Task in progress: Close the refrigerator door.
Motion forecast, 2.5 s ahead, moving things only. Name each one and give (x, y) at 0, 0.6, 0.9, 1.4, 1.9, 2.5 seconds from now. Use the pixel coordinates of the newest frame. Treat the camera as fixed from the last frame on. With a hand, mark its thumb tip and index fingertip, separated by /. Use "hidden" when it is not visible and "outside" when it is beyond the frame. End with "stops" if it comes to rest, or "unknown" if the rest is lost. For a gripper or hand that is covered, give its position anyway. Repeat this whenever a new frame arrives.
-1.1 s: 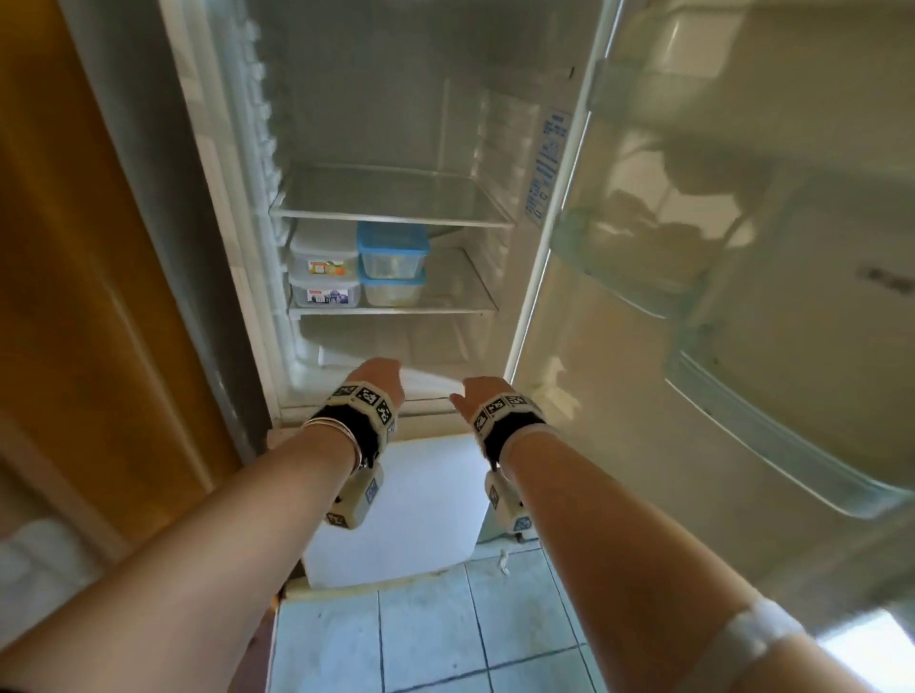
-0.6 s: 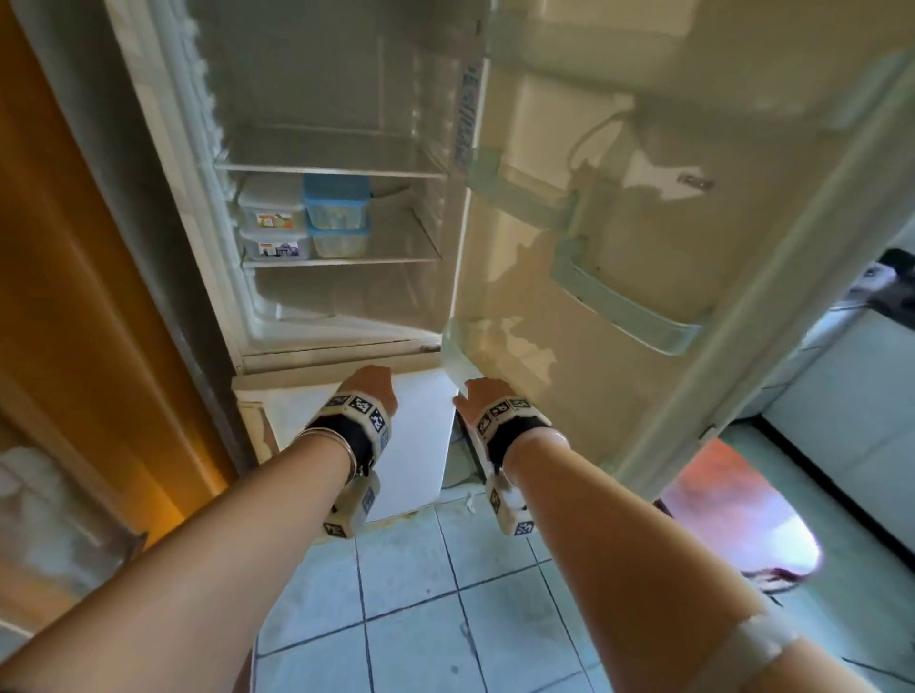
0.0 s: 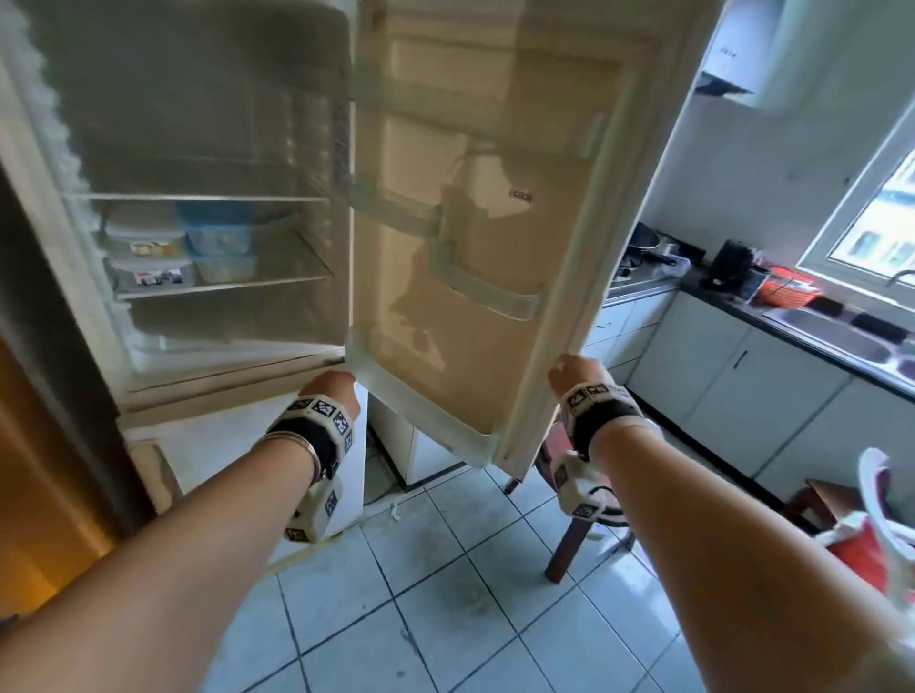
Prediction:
white refrigerator door: (479, 229) (484, 227) (476, 229) (376, 239) (262, 210) (204, 175)
left hand: (347, 390)/(349, 381) (355, 376)/(355, 364) (338, 371)/(344, 363) (225, 414)/(226, 387) (118, 394)/(107, 364) (89, 287)/(50, 292)
right hand: (557, 373)/(558, 370) (576, 287)/(612, 285) (552, 295)/(582, 298) (360, 334)/(421, 298) (161, 332)/(228, 263) (140, 272)/(129, 244)

